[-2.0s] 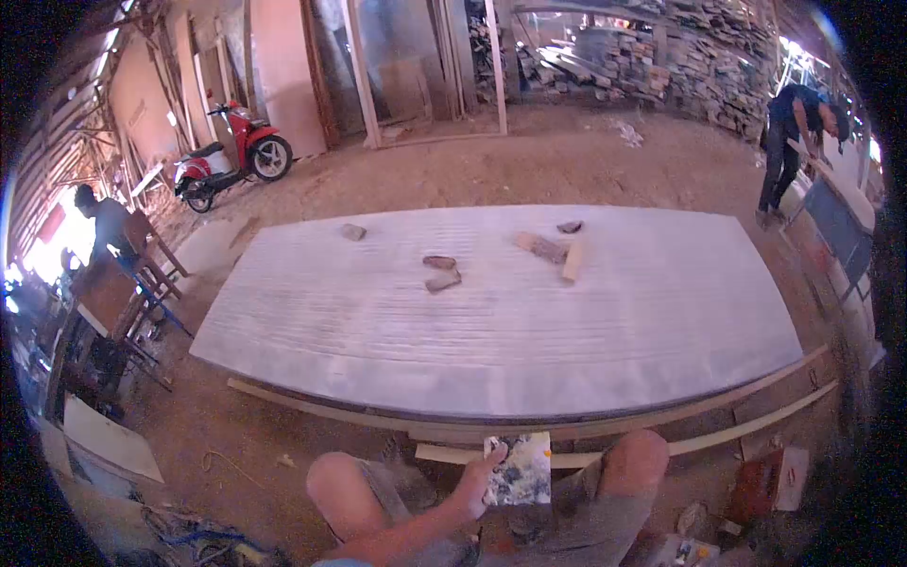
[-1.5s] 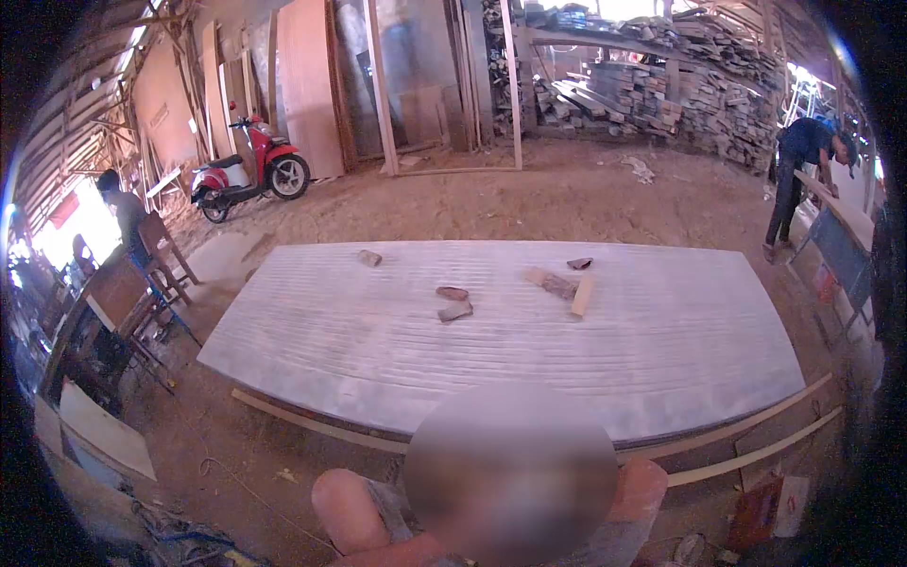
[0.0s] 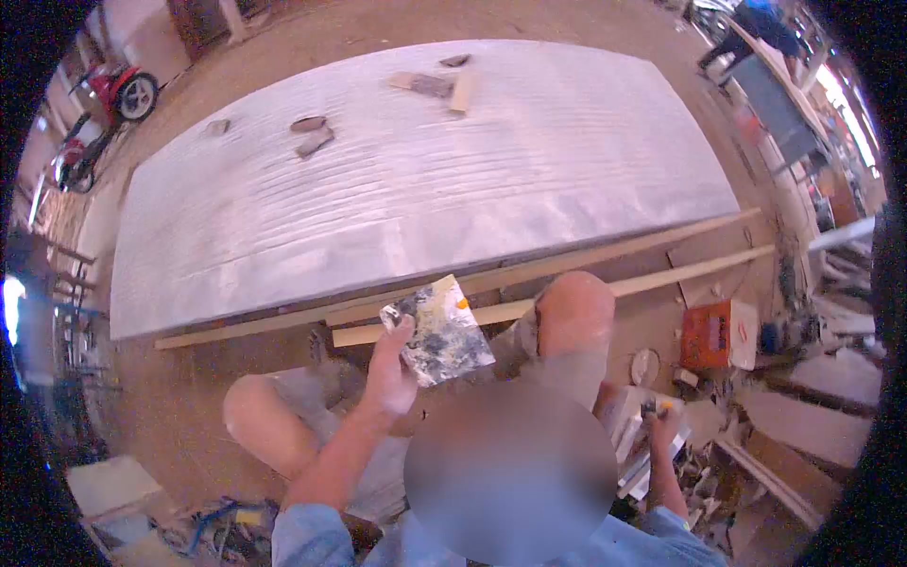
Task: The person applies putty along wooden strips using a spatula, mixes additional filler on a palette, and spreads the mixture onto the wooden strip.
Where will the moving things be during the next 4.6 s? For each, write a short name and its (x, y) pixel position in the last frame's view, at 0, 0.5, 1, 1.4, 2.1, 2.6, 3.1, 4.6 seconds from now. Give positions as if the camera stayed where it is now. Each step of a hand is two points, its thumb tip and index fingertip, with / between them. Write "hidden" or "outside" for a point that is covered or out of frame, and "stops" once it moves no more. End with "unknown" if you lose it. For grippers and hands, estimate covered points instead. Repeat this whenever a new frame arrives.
square putty mixing palette: (438, 332) (427, 326) (420, 339) (420, 332) (425, 330) (452, 369) (419, 359) (371, 327)
small putty spatula: (651, 411) (584, 342) (479, 368) (455, 353) (458, 359) (488, 332) hidden (387, 313)
left hand: (405, 321)/(423, 313) (404, 346)/(410, 325) (413, 372)/(401, 339) (409, 364)/(390, 327) (416, 357)/(399, 323) (426, 372)/(445, 348) (384, 372)/(398, 341) (352, 332)/(367, 319)
right hand: (652, 413)/(664, 410) (599, 357)/(600, 347) (499, 377)/(481, 353) (471, 371)/(442, 344) (484, 367)/(456, 341) (524, 349)/(500, 312) (500, 333)/(498, 310) (403, 338)/(383, 311)

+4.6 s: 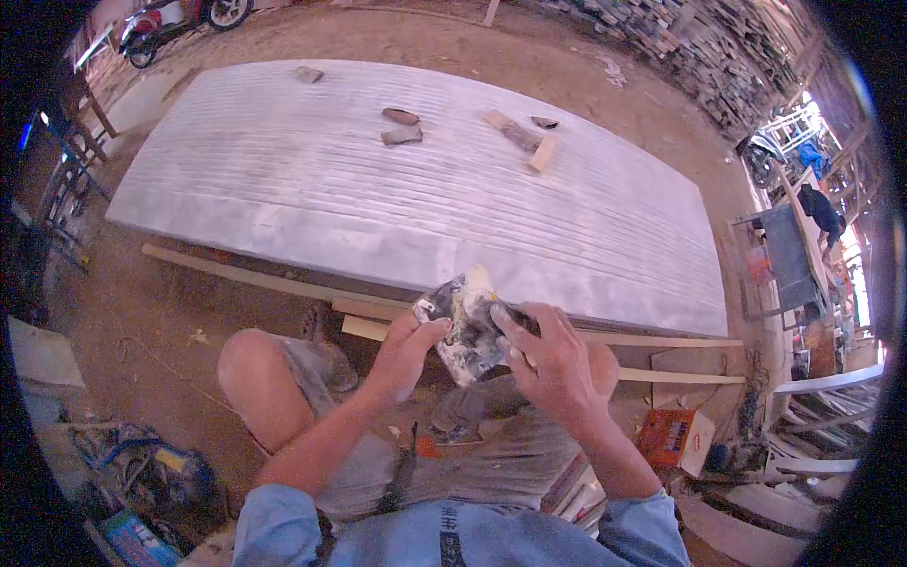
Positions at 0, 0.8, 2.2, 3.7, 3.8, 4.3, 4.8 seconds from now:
small putty spatula: (507, 318) (521, 317) (523, 320) (517, 314) (513, 302) (528, 292) (517, 319)
left hand: (446, 323)/(460, 316) (440, 326)/(454, 309) (450, 330)/(456, 295) (431, 318)/(447, 300) (429, 320)/(443, 301) (431, 296)/(450, 289) (409, 279)/(432, 277)
right hand: (514, 345)/(504, 314) (532, 351)/(515, 315) (531, 315)/(519, 322) (523, 340)/(509, 306) (519, 336)/(506, 301) (542, 290)/(526, 295) (527, 325)/(518, 329)

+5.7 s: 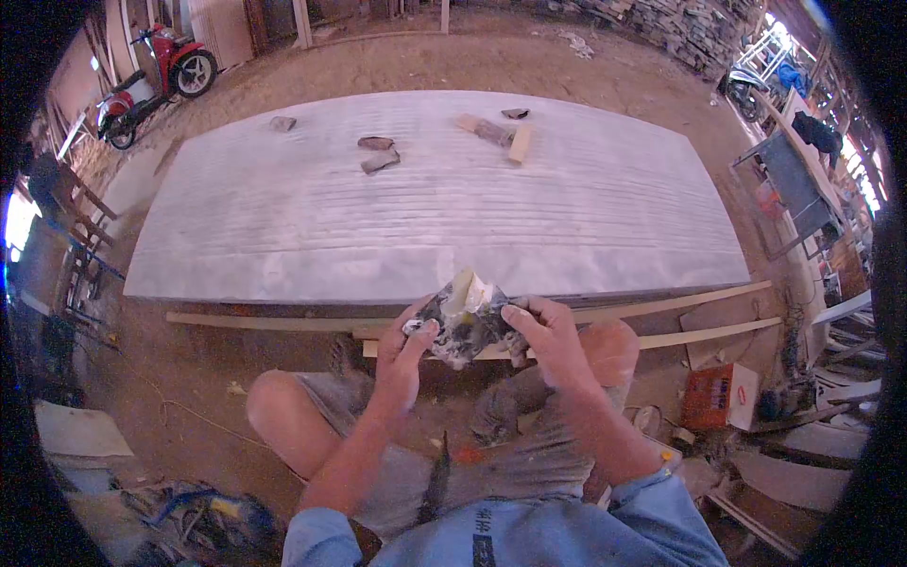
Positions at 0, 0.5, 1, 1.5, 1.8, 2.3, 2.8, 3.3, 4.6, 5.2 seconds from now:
square putty mixing palette: (463, 319) (461, 338) (432, 342) (428, 339) (433, 337) (410, 342) (417, 294) (439, 298) (425, 304) (418, 310)
small putty spatula: (507, 323) (498, 324) (480, 356) (472, 334) (488, 327) (474, 300) (450, 346) (453, 332) (451, 327) (459, 333)
left hand: (431, 323)/(434, 296) (432, 318)/(450, 315) (403, 327)/(416, 305) (404, 324)/(415, 298) (387, 316)/(410, 303) (364, 319)/(393, 308) (384, 313)/(398, 298) (412, 326)/(414, 297) (407, 327)/(400, 296) (398, 321)/(392, 292)
right hand: (510, 309)/(504, 319) (519, 329)/(514, 313) (499, 374)/(471, 349) (484, 354)/(462, 335) (496, 347)/(471, 328) (502, 314)/(465, 298) (467, 346)/(451, 354) (463, 323)/(450, 329) (447, 338)/(446, 302) (460, 340)/(451, 308)

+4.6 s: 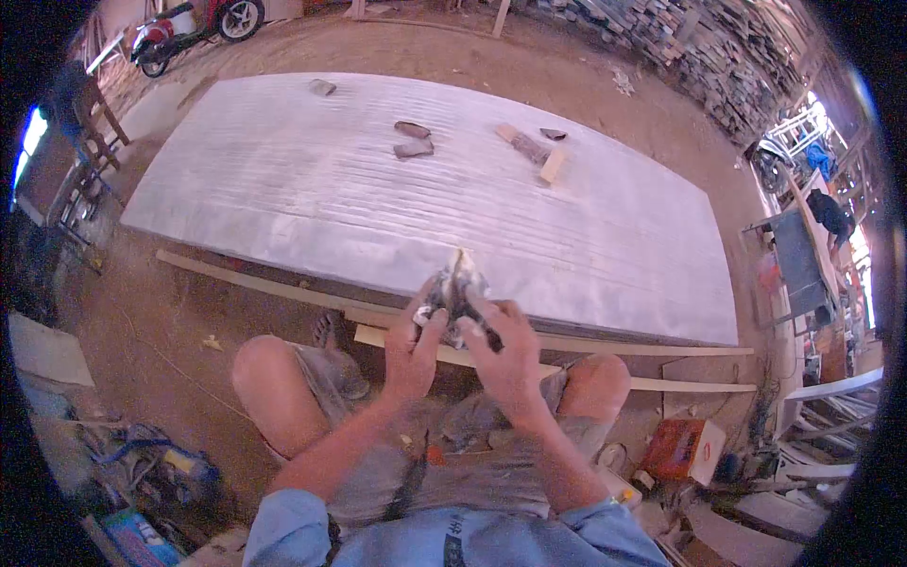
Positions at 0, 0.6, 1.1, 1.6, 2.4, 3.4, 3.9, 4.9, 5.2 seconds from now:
square putty mixing palette: (456, 295) (447, 299) (460, 326) (450, 293) (461, 317) (452, 318) (459, 310) (464, 293) (466, 295)
small putty spatula: (479, 320) (487, 327) (504, 300) (489, 344) (510, 307) (492, 316) (533, 290) (496, 304) (486, 314)
left hand: (436, 312)/(433, 283) (427, 306)/(425, 277) (427, 306)/(442, 296) (423, 299)/(431, 285) (445, 311)/(457, 294) (429, 299)/(443, 295) (423, 297)/(435, 287) (443, 296)/(451, 278) (446, 305)/(452, 280)
right hand: (474, 330)/(479, 297) (487, 334)/(484, 303) (511, 323)/(502, 292) (503, 338)/(488, 341) (515, 303)/(516, 306) (513, 337)/(497, 307) (532, 313)/(525, 295) (506, 300)/(495, 301) (493, 308)/(484, 307)

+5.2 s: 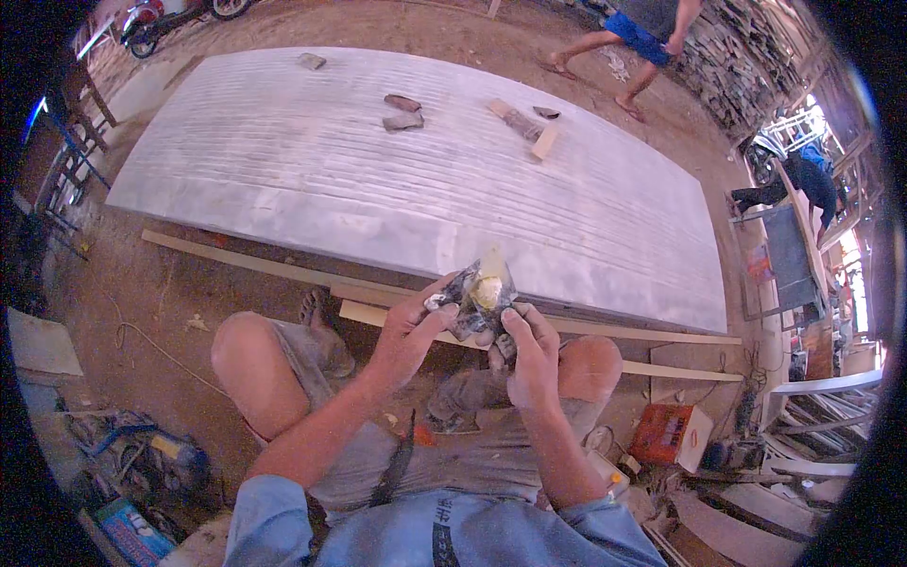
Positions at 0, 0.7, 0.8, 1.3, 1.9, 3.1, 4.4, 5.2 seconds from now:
square putty mixing palette: (476, 298) (467, 311) (467, 313) (449, 274) (450, 272) (454, 299) (460, 295) (452, 290)
small putty spatula: (500, 320) (531, 290) (517, 291) (548, 279) (481, 294) (500, 273) (510, 293) (491, 288)
left hand: (453, 310)/(459, 278) (438, 291)/(450, 281) (436, 285)/(451, 277) (419, 274)/(429, 257) (431, 285)/(428, 251) (429, 273)/(444, 268) (436, 286)/(448, 268) (435, 281)/(445, 264)
right hand: (509, 313)/(498, 311) (548, 295)/(533, 278) (532, 306)/(513, 279) (535, 296)/(536, 271) (481, 296)/(485, 268) (509, 300)/(497, 264) (511, 289)/(505, 298) (483, 311)/(475, 285)

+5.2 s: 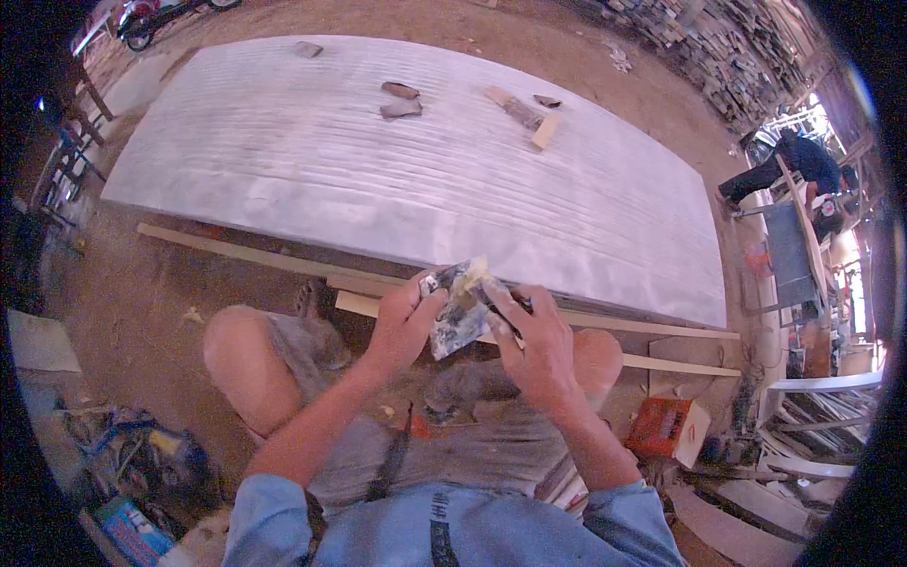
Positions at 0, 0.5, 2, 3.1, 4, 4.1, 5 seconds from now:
square putty mixing palette: (459, 305) (462, 320) (456, 309) (451, 320) (445, 313) (448, 318) (410, 222)
small putty spatula: (502, 303) (511, 305) (507, 327) (504, 298) (521, 284) (522, 289) (606, 305)
left hand: (441, 295)/(451, 275) (437, 290)/(448, 286) (435, 302)/(438, 283) (419, 288)/(431, 286) (424, 284)/(434, 286) (427, 288)/(438, 288) (380, 221)/(385, 216)
right hand: (493, 329)/(485, 300) (514, 331)/(507, 298) (493, 347)/(494, 321) (504, 324)/(492, 290) (545, 323)/(515, 291) (546, 323)/(513, 296) (616, 314)/(608, 308)

